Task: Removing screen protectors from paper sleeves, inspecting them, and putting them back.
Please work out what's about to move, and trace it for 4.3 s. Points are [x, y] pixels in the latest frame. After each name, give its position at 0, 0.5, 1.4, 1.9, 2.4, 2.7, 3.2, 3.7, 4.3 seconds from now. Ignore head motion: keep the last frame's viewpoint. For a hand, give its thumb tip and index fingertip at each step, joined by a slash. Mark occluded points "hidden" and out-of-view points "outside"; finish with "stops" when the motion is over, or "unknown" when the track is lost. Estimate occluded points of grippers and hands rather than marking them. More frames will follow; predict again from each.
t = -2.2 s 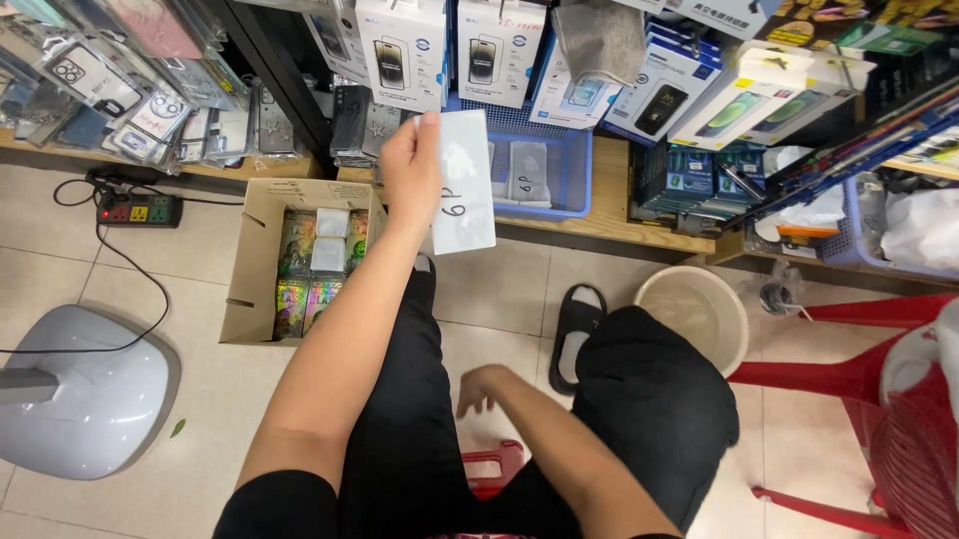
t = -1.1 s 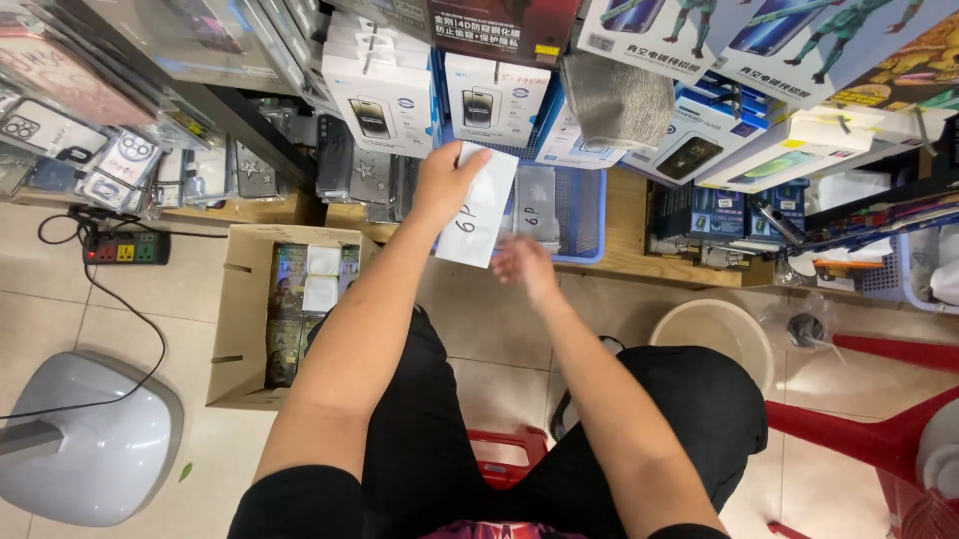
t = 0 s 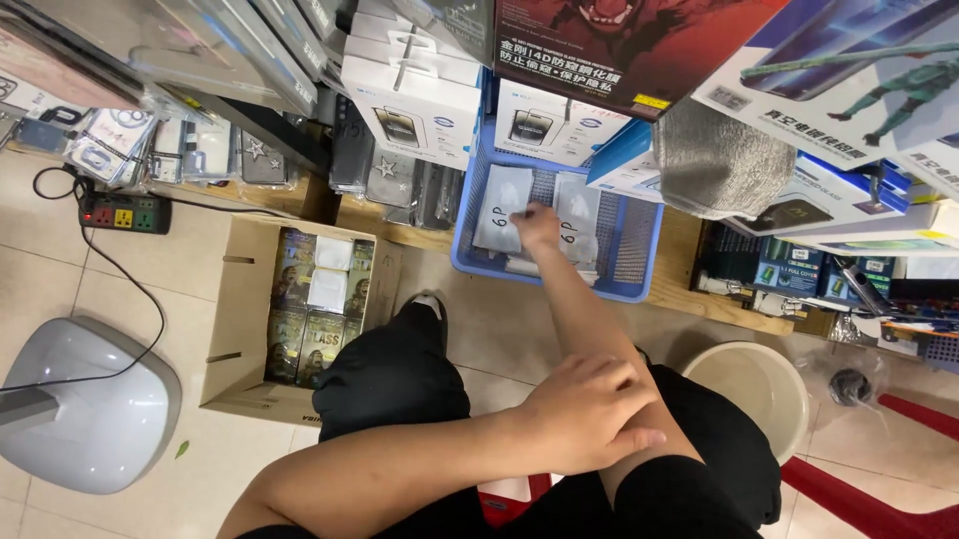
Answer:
white paper sleeve marked 6P: [575, 214] [577, 207] [597, 230] [607, 317] [643, 378] [594, 384] [601, 392] [581, 396] [643, 468]
black glass screen protector: hidden hidden hidden hidden hidden hidden hidden [588, 237] [682, 350]
left hand: [660, 438]/[650, 399] [651, 418]/[642, 382] [685, 447]/[676, 411] outside [600, 307]/[637, 245] [576, 322]/[659, 319] [542, 277]/[658, 335] [513, 282]/[639, 333] [661, 391]/[690, 403]
right hand: [510, 216]/[518, 218] [543, 202]/[570, 201] [601, 215]/[610, 211] [607, 287]/[604, 285] [639, 326]/[626, 319] [560, 387]/[553, 406] [556, 396]/[554, 407] [566, 389]/[550, 387] [692, 334]/[697, 343]

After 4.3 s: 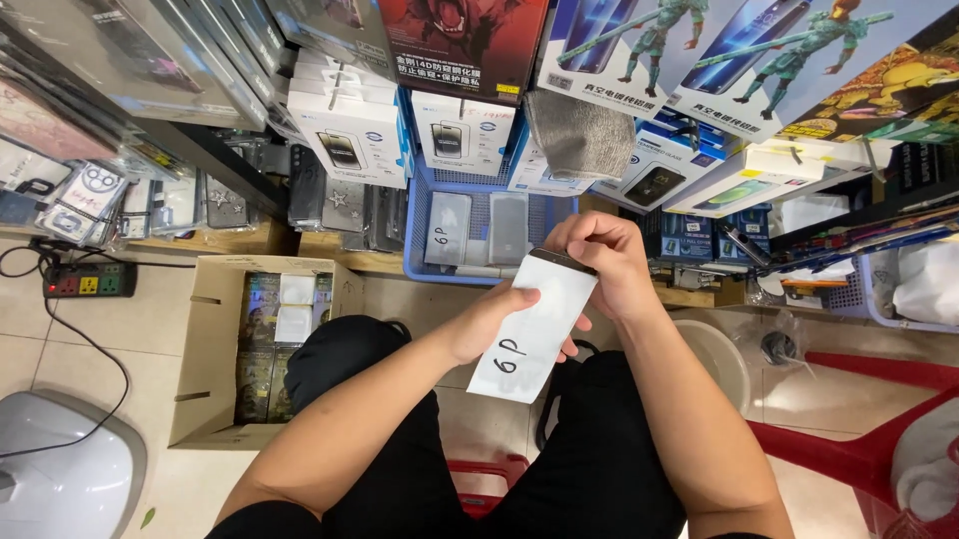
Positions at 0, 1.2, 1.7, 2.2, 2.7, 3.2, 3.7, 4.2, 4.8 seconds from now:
white paper sleeve marked 6P: [530, 328] [536, 370] [504, 401] [491, 414] [472, 396] [458, 377] hidden hidden [459, 383]
black glass screen protector: [562, 260] [634, 236] [531, 307] [509, 327] [497, 314] [469, 292] [465, 290] [488, 312] [480, 300]
left hand: [547, 287]/[577, 302] [548, 345]/[598, 371] [503, 266]/[565, 286] [482, 250]/[558, 292] [474, 253]/[521, 256] [432, 227]/[495, 231] [419, 221]/[504, 232] [461, 250]/[518, 253] [450, 225]/[510, 255]
right hand: [568, 249]/[575, 257] [732, 174]/[661, 151] [586, 211]/[520, 220] [589, 264]/[545, 213] [526, 303]/[509, 234] [483, 396]/[452, 322] [478, 448]/[433, 384] [521, 340]/[483, 279] [543, 266]/[541, 253]

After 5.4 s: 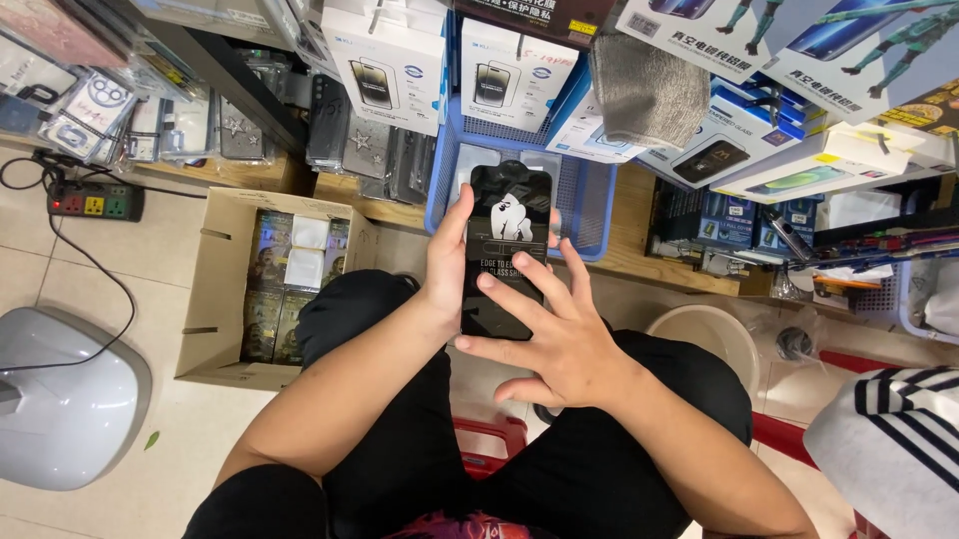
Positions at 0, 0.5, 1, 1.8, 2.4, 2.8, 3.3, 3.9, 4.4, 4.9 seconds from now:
white paper sleeve marked 6P: hidden hidden [527, 229] [486, 357] [539, 245] [523, 233] [493, 285] [494, 345] [499, 354] [503, 350]
black glass screen protector: [505, 252] [533, 292] [543, 305] [524, 272] [550, 314] [543, 299] [539, 281] [518, 255] [536, 271] [526, 262]
left hand: [463, 173]/[547, 196] [508, 218]/[559, 256] [534, 239]/[587, 264] [490, 188]/[564, 209] [539, 251]/[596, 264] [528, 245]/[583, 254] [506, 216]/[576, 242] [480, 172]/[554, 191] [505, 209]/[563, 219] [496, 193]/[556, 201]
right hand: [493, 404]/[454, 345] [542, 342]/[509, 266] [591, 296]/[574, 205] [504, 383]/[469, 315] [566, 320]/[551, 228] [567, 298]/[574, 205] [575, 280]/[590, 188] [556, 308]/[529, 235] [571, 277]/[587, 193] [602, 282]/[568, 204]

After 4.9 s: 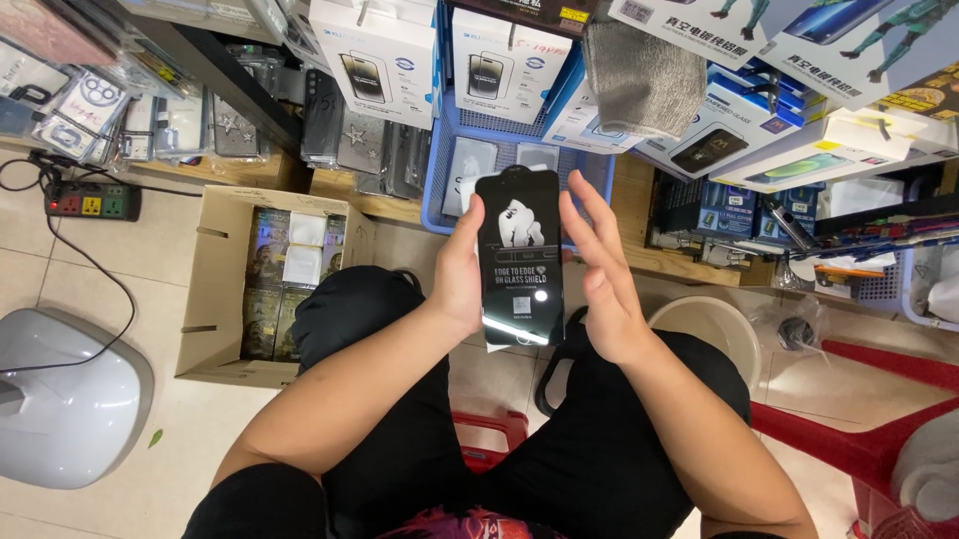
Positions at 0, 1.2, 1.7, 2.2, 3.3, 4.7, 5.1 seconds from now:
white paper sleeve marked 6P: [498, 346] [472, 272] [487, 300] [491, 300] [485, 253] [546, 253] [542, 253]
black glass screen protector: [520, 256] [492, 225] [467, 214] [472, 215] [518, 251] [564, 282] [568, 278]
left hand: [487, 187]/[549, 194] [433, 170]/[460, 134] [388, 160]/[436, 118] [400, 164]/[443, 125] [506, 201]/[510, 153] [594, 329]/[577, 194] [584, 300]/[565, 194]
right hand: [595, 275]/[561, 197] [515, 393]/[488, 315] [556, 359]/[537, 275] [554, 370]/[538, 281] [538, 405]/[503, 333] [608, 306]/[606, 212] [609, 273]/[607, 188]

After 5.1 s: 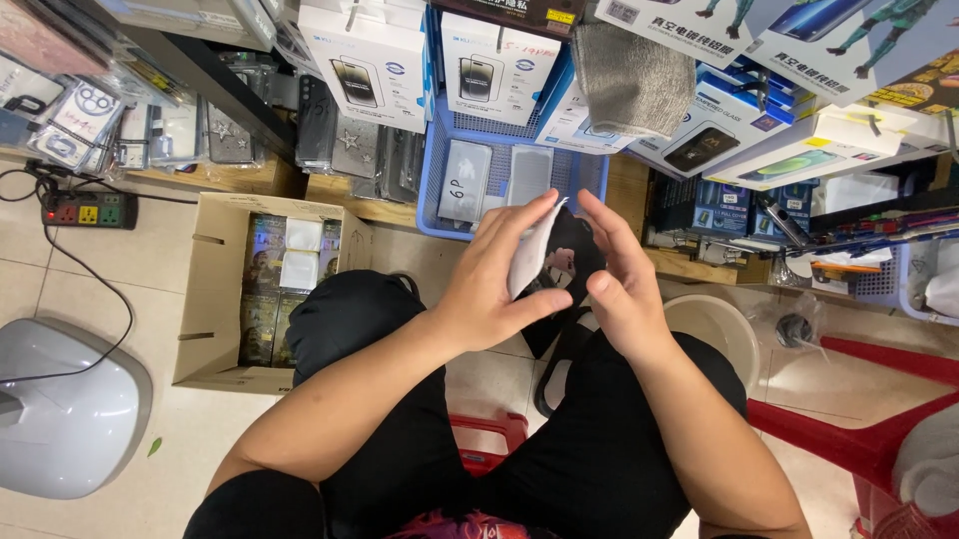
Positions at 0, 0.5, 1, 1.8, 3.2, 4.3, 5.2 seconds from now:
white paper sleeve marked 6P: [530, 252] [504, 246] [516, 259] [521, 263] [541, 244] [535, 270] [533, 263]
black glass screen protector: [557, 277] [619, 278] [621, 280] [622, 274] [645, 266] [663, 242] [633, 233]
left hand: [573, 298]/[552, 193] [504, 210]/[535, 199] [518, 229]/[543, 237] [521, 234]/[543, 236] [537, 238]/[528, 250] [541, 246]/[548, 243] [544, 252]/[558, 253]
right hand: [598, 271]/[595, 187] [714, 235]/[616, 183] [713, 235]/[620, 186] [708, 224]/[622, 181] [747, 251]/[678, 170] [780, 224]/[723, 163] [724, 212]/[705, 187]

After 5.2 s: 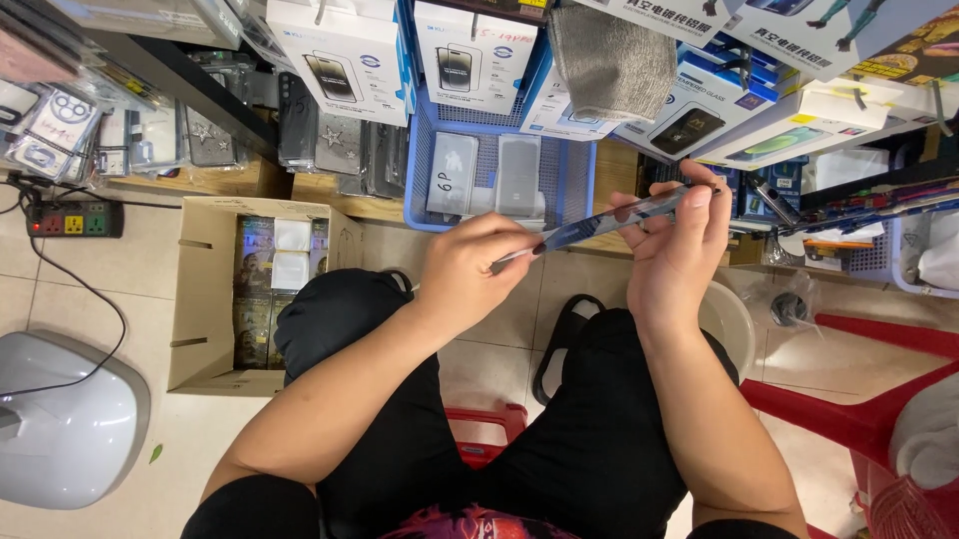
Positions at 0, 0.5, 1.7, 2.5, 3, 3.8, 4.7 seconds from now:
white paper sleeve marked 6P: [517, 255] [521, 250] [522, 280] [487, 261] [534, 258] [504, 266] [472, 168]
black glass screen protector: [617, 220] [578, 221] hidden hidden hidden hidden hidden
left hand: [527, 243]/[541, 244] [535, 246]/[543, 246] [543, 255]/[541, 245] [446, 173]/[463, 209] [510, 227]/[503, 253] [487, 194]/[483, 239] [535, 281]/[533, 282]
right hand: [706, 195]/[688, 170] [623, 212]/[620, 170] [546, 254]/[556, 216] [471, 332]/[476, 353] [515, 266]/[513, 288] [539, 237]/[528, 261] [480, 190]/[484, 183]

